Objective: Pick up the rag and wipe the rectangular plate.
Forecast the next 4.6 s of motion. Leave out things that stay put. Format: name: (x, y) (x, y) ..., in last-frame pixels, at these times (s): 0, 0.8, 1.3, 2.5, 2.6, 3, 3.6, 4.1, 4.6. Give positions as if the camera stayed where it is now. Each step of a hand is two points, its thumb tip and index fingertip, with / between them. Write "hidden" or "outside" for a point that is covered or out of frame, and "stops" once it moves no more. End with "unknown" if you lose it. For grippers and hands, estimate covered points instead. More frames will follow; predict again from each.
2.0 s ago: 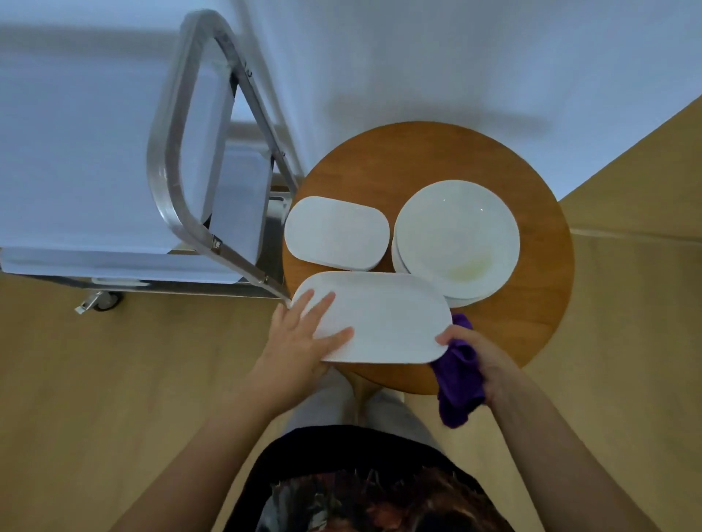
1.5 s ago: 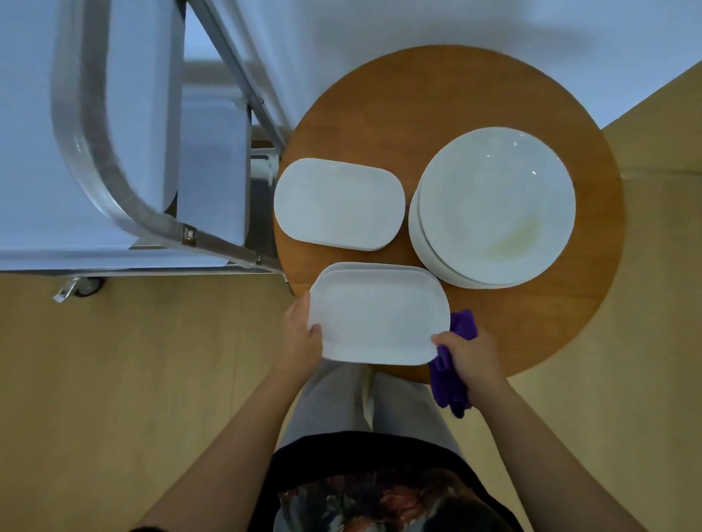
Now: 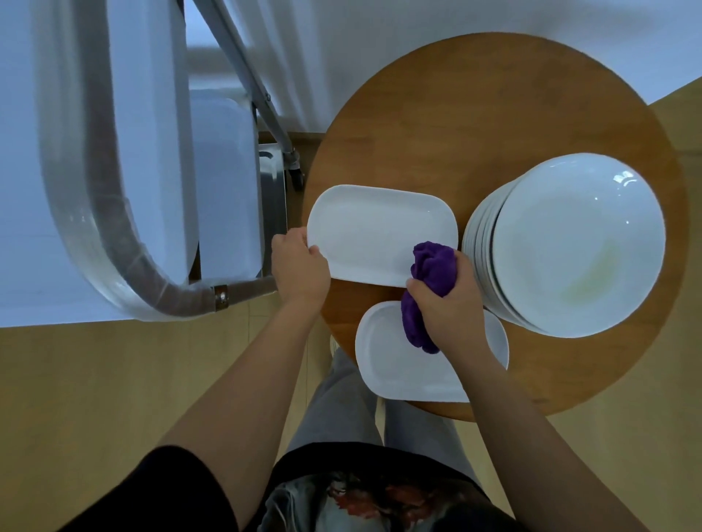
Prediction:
purple rag: (428, 291) (434, 293) (455, 294) (557, 467) (562, 469) (573, 476) (690, 393) (531, 331) (653, 372)
white rectangular plate: (382, 235) (369, 250) (410, 338) (603, 442) (597, 435) (560, 406) (534, 360) (587, 401) (509, 359)
left hand: (310, 241)/(308, 231) (276, 231)/(305, 232) (281, 311)/(334, 289) (461, 388)/(506, 386) (479, 386)/(501, 372) (460, 360)/(466, 321) (456, 299)/(466, 289) (459, 360)/(502, 346) (379, 355)/(426, 331)
right hand: (407, 279)/(439, 248) (430, 267)/(464, 241) (407, 258)/(466, 198) outside/(460, 454) outside/(464, 469) outside/(505, 518) (688, 417)/(636, 344) (491, 360)/(483, 257) (625, 328)/(635, 287)

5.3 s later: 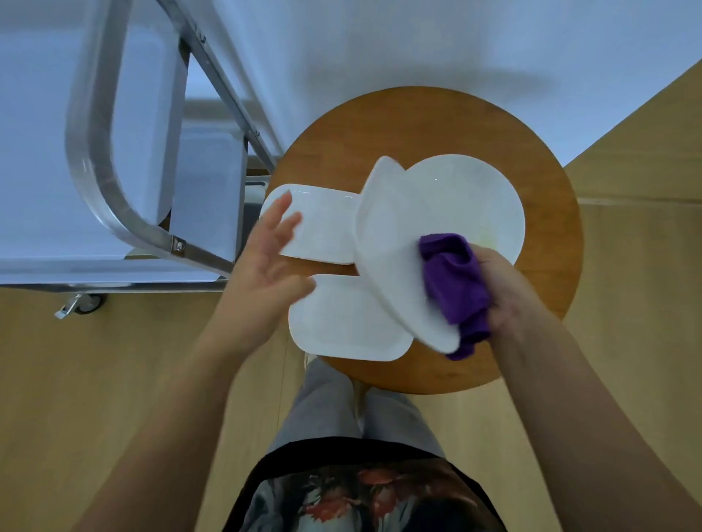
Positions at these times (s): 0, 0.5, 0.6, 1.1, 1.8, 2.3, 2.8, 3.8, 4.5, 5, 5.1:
purple rag: (455, 287) (456, 347) (455, 341) (490, 225) (389, 225) (405, 259) (450, 228) (436, 343) (431, 402) (433, 392) (438, 392)
white rectangular plate: (404, 255) (406, 269) (378, 279) (351, 228) (363, 264) (364, 222) (345, 205) (346, 269) (354, 315) stops
left hand: (325, 260)/(301, 181) (335, 301)/(344, 268) (321, 305)/(341, 254) (289, 204)/(309, 206) (306, 226)/(342, 254) (280, 217)/(315, 233) (267, 192)/(294, 240) (285, 268)/(293, 312) (293, 323)/(298, 325) (299, 325)/(289, 323) (302, 312)/(288, 307)
right hand: (428, 246)/(427, 254) (438, 300)/(439, 309) (444, 263)/(438, 274) (483, 249)/(480, 173) (361, 163)/(356, 138) (413, 173)/(422, 186) (445, 192)/(504, 156) (466, 261)/(427, 294) (397, 336)/(395, 345) (403, 332)/(412, 353) (401, 325)/(415, 345)

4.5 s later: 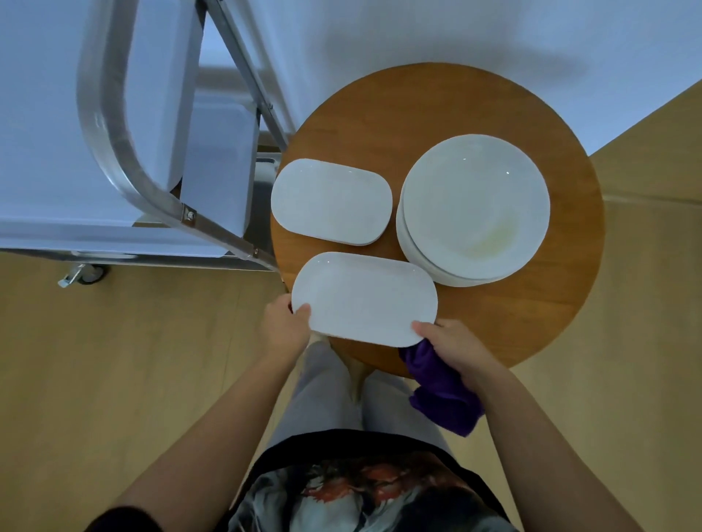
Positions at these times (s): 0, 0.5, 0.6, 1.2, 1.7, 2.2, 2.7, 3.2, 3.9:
purple rag: (441, 388) (442, 379) (448, 379) (345, 249) (341, 248) (348, 201) (279, 174) (343, 207) (476, 251)
white rectangular plate: (364, 298) (364, 300) (365, 300) (358, 314) stops
white rectangular plate: (331, 201) (331, 201) (331, 201) (333, 201) (338, 202) (332, 193) (339, 206) (394, 265) (378, 244)
left hand: (304, 302)/(308, 305) (308, 305)/(297, 303) (312, 292)/(298, 287) (279, 205)/(272, 209) (284, 208)/(280, 214) (273, 169)/(294, 175) (247, 181)/(274, 181) (318, 202)/(345, 219) (296, 199)/(314, 200)
right hand: (410, 321)/(406, 330) (414, 318)/(422, 340) (413, 310)/(426, 331) (350, 210)/(350, 214) (344, 210)/(351, 209) (359, 162)/(374, 140) (250, 217)/(244, 163) (317, 220)/(310, 165) (439, 217)/(452, 209)

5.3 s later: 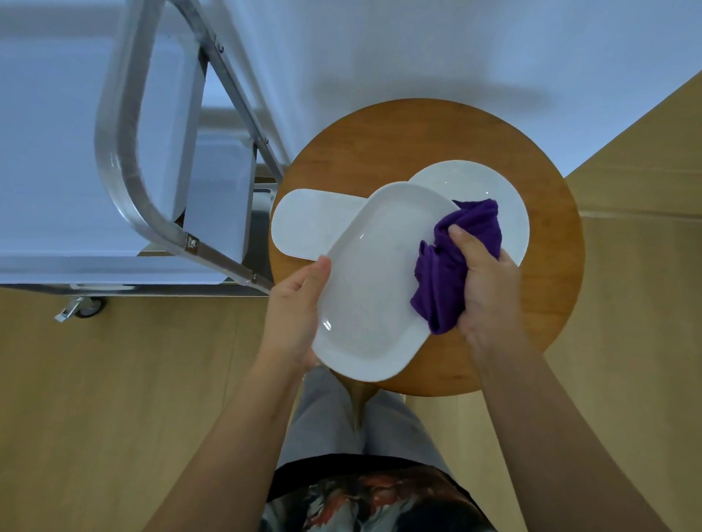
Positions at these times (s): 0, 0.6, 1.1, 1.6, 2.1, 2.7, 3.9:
purple rag: (452, 263) (395, 343) (420, 223) (364, 321) (450, 312) outside (678, 59)
white rectangular plate: (384, 281) (378, 237) (400, 257) (380, 244) (381, 242) (404, 191) outside
left hand: (328, 258)/(351, 260) (309, 233)/(328, 233) (341, 238)/(366, 241) (312, 233)/(335, 247) (267, 187)/(332, 221) (268, 127)/(344, 142) outside
right hand: (449, 224)/(464, 221) (393, 300)/(397, 302) (373, 218)/(408, 152) (325, 359)/(315, 306) (385, 307)/(403, 259) (639, 187)/(685, 95) outside

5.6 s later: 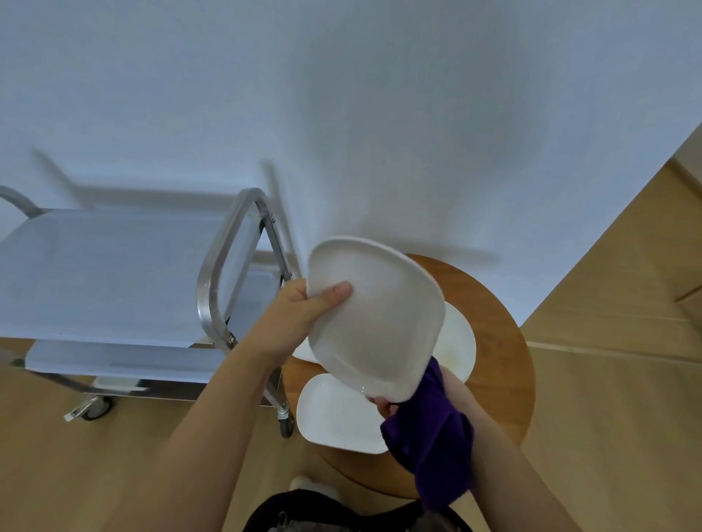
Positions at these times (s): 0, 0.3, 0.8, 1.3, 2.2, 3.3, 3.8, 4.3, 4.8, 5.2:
purple rag: (430, 439) (436, 344) (366, 396) (400, 430) (390, 441) (347, 381) (342, 383) (363, 345) (400, 365) (392, 357)
white rectangular plate: (375, 318) (351, 337) (340, 351) (330, 415) (352, 425) (359, 443) stops
white rectangular plate: (305, 350) (305, 350) (305, 350) (305, 350) (305, 350) (290, 281) (279, 269) (286, 290) (318, 310) (353, 327)
left hand: (356, 287)/(361, 295) (304, 287)/(325, 306) (300, 316)/(320, 328) (299, 393)/(313, 399) (335, 425)/(343, 447) (293, 334)/(287, 345) (295, 327)/(298, 327) (257, 318)/(281, 312) (302, 340)/(328, 338) (321, 323)/(343, 326)
right hand: (396, 362)/(379, 371) (428, 312)/(434, 308) (341, 395)/(348, 392) (393, 403)/(399, 407) (386, 415)/(386, 420) (347, 365)/(346, 365) (344, 365)/(346, 361) (365, 342)/(370, 325) (384, 361)/(410, 341) (365, 340)/(378, 318)

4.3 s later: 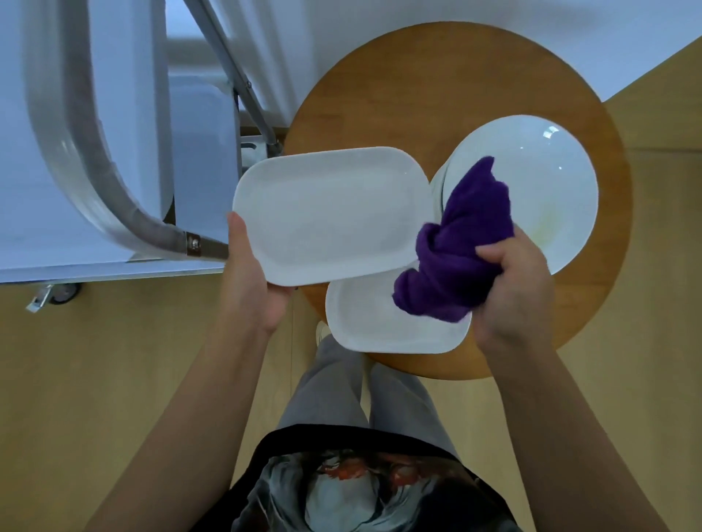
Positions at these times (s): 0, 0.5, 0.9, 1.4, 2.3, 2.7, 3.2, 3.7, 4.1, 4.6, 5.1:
purple rag: (457, 250) (517, 272) (515, 271) (465, 319) (451, 323) (471, 293) (514, 298) (440, 358) (480, 286) (500, 336) (511, 350)
white rectangular plate: (333, 216) (451, 279) (491, 269) (484, 294) (504, 379) (475, 340) (424, 270) (439, 238) (485, 264) (458, 285) (425, 301)
left hand: (229, 209)/(275, 191) (339, 257)/(379, 235) (385, 233)/(415, 217) (351, 251)/(388, 250) (415, 260)/(442, 247) (391, 264)/(417, 272) (320, 233)/(341, 222) (318, 244)/(345, 233) (380, 253)/(389, 238) (402, 251)/(393, 237) (398, 369)/(370, 285)
right hand: (460, 243)/(471, 210) (490, 270)/(534, 227) (470, 247)/(484, 192) (408, 336)/(370, 301) (414, 327)/(403, 235) (434, 278)/(450, 240) (498, 259)/(523, 247) (431, 328)/(439, 314) (447, 332)/(450, 244) (467, 353)/(474, 338) (482, 314)/(487, 294)

